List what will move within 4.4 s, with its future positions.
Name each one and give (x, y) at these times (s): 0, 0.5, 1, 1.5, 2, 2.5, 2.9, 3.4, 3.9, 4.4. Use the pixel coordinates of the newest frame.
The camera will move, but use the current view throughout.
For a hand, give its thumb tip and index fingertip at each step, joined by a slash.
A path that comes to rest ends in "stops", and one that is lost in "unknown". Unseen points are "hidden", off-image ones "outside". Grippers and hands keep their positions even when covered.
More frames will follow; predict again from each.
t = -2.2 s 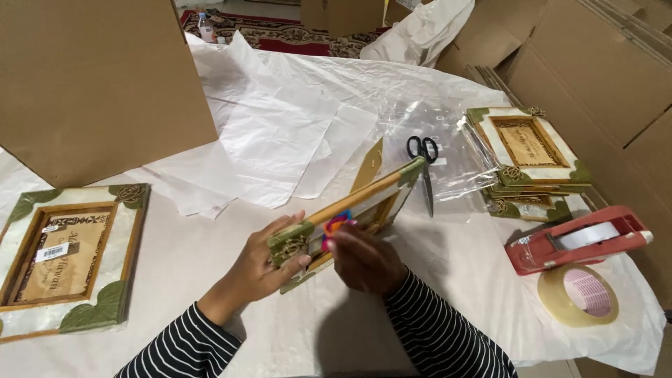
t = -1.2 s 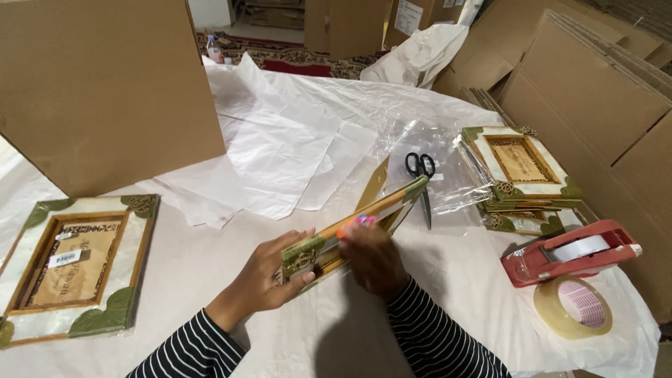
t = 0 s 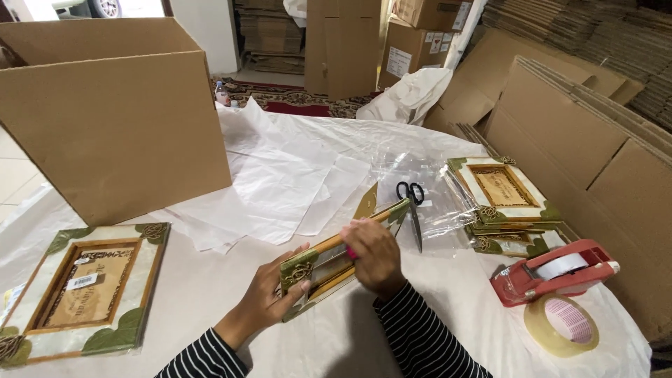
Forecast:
small multicolored cloth: (351, 250) (386, 230) (389, 232) (389, 232) (388, 233) (388, 233) (383, 230) (342, 248) (354, 258) (323, 248)
left hand: (307, 283)/(309, 245) (311, 286)/(311, 249) (311, 284)/(301, 251) (310, 285)/(300, 249) (310, 285)/(300, 248) (310, 286)/(299, 248) (306, 282)/(298, 245) (299, 265)/(299, 235) (309, 287)/(308, 251) (307, 288)/(307, 255)
right hand: (359, 244)/(346, 233) (392, 229)/(380, 215) (393, 230)/(380, 217) (392, 229)/(379, 217) (392, 229)/(380, 218) (394, 230)/(380, 218) (386, 228)/(379, 213) (350, 247)/(338, 234) (341, 246)/(335, 240) (310, 250)/(301, 256)

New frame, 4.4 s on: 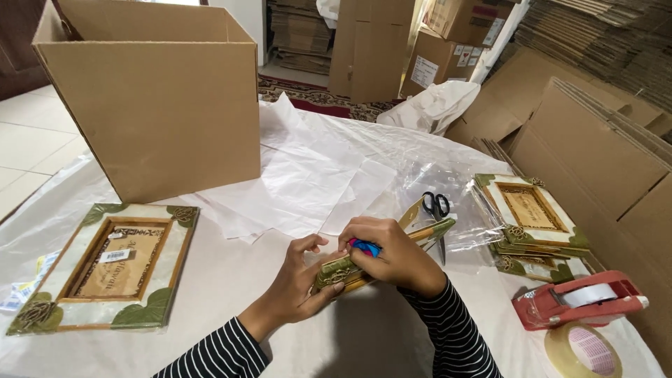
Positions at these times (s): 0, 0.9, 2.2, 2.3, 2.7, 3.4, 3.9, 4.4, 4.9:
white picture frame with green corners: (378, 257) (378, 258) (382, 262) (383, 263) (383, 262) (378, 259) (360, 250) (361, 246) (369, 253)
small multicolored cloth: (364, 248) (367, 249) (367, 240) (366, 240) (365, 241) (375, 228) (398, 220) (433, 219) (390, 227)
left hand: (341, 286)/(343, 252) (340, 286)/(344, 253) (341, 288)/(347, 260) (340, 288)/(347, 259) (341, 287)/(346, 260) (339, 282)/(341, 244) (325, 252)/(325, 223) (322, 246)/(321, 220) (334, 263)/(336, 236)
right hand: (351, 248)/(341, 253) (353, 249)/(343, 254) (351, 253)/(346, 257) (350, 253)/(345, 257) (348, 252)/(346, 257) (358, 233)/(359, 242) (372, 224)/(377, 223) (412, 210)/(421, 223) (383, 228)/(382, 220)

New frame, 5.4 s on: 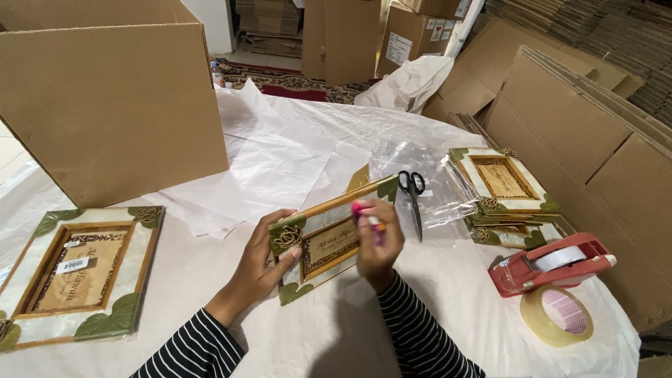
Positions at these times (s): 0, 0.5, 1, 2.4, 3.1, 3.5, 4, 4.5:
small multicolored cloth: (369, 217) (371, 235) (362, 240) (342, 258) (337, 259) (339, 263) (346, 254) (356, 228)
left hand: (299, 254)/(302, 225) (298, 250)/(298, 222) (298, 251)/(299, 222) (291, 240)/(289, 213) stops
right hand: (362, 218)/(360, 212) (349, 216)/(359, 229) (340, 222)/(341, 223) (322, 239)/(321, 241) (318, 242)/(312, 240) (317, 245)/(313, 245) (326, 242)/(325, 248) (340, 219)/(352, 221)

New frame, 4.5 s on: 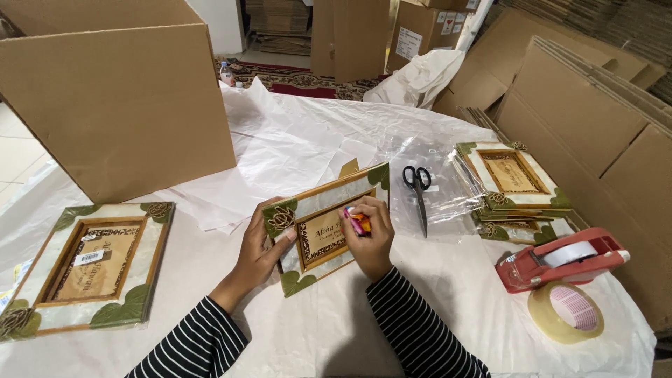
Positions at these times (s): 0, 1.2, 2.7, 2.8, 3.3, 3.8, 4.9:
small multicolored cloth: (357, 222) (323, 254) (307, 254) (309, 257) (311, 269) (339, 237) (354, 209)
right hand: (342, 213)/(352, 214) (328, 251)/(316, 252) (311, 256)/(304, 256) (311, 260)/(306, 261) (320, 267)/(316, 271) (347, 237)/(344, 241) (367, 214)/(359, 212)

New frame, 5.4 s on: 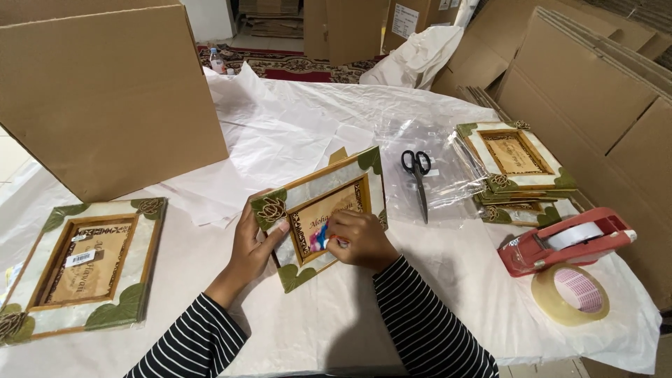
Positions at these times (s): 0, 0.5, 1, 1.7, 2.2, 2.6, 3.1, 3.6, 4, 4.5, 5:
small multicolored cloth: (321, 237) (357, 210) (351, 224) (357, 239) (358, 218) (370, 189) (357, 214) (359, 200) (352, 203) (345, 205) (367, 194)
left hand: (284, 225)/(281, 198) (284, 225)/(281, 197) (285, 223)/(281, 196) (281, 219)/(278, 197) (283, 221)/(280, 195) (302, 241)/(302, 212) (285, 222)/(281, 201) (297, 238)/(298, 214) (298, 238)/(298, 218) (295, 235)/(296, 214) (294, 233)/(293, 210)
right hand: (332, 235)/(333, 241) (377, 195)/(370, 195) (357, 205)/(353, 204) (362, 242)/(357, 225) (366, 218)/(361, 216) (372, 198)/(367, 192) (360, 218)/(359, 216) (352, 204)/(354, 199) (348, 220)/(356, 206) (335, 224)/(337, 210) (364, 204)/(365, 192)

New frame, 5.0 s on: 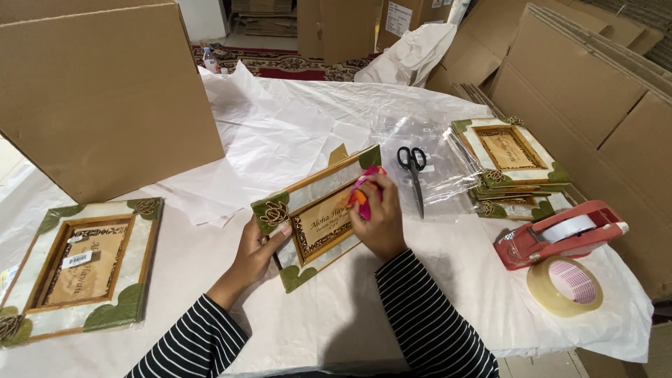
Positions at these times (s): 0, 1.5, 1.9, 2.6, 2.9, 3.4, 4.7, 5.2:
small multicolored cloth: (363, 191) (340, 237) (355, 224) (376, 215) (380, 215) (376, 225) (273, 218) (274, 221)
left hand: (290, 231)/(289, 208) (276, 217)/(269, 191) (277, 217)/(271, 192) (278, 218)/(271, 192) (277, 218)/(270, 192) (276, 218)/(271, 193) (289, 239)/(278, 190) (283, 238)/(275, 185)
right hand: (360, 201)/(361, 189) (336, 242)/(333, 237) (355, 225)/(351, 222) (370, 218)/(374, 204) (380, 210)/(381, 200) (379, 226)/(376, 218) (280, 230)/(275, 228) (278, 229)/(273, 227)

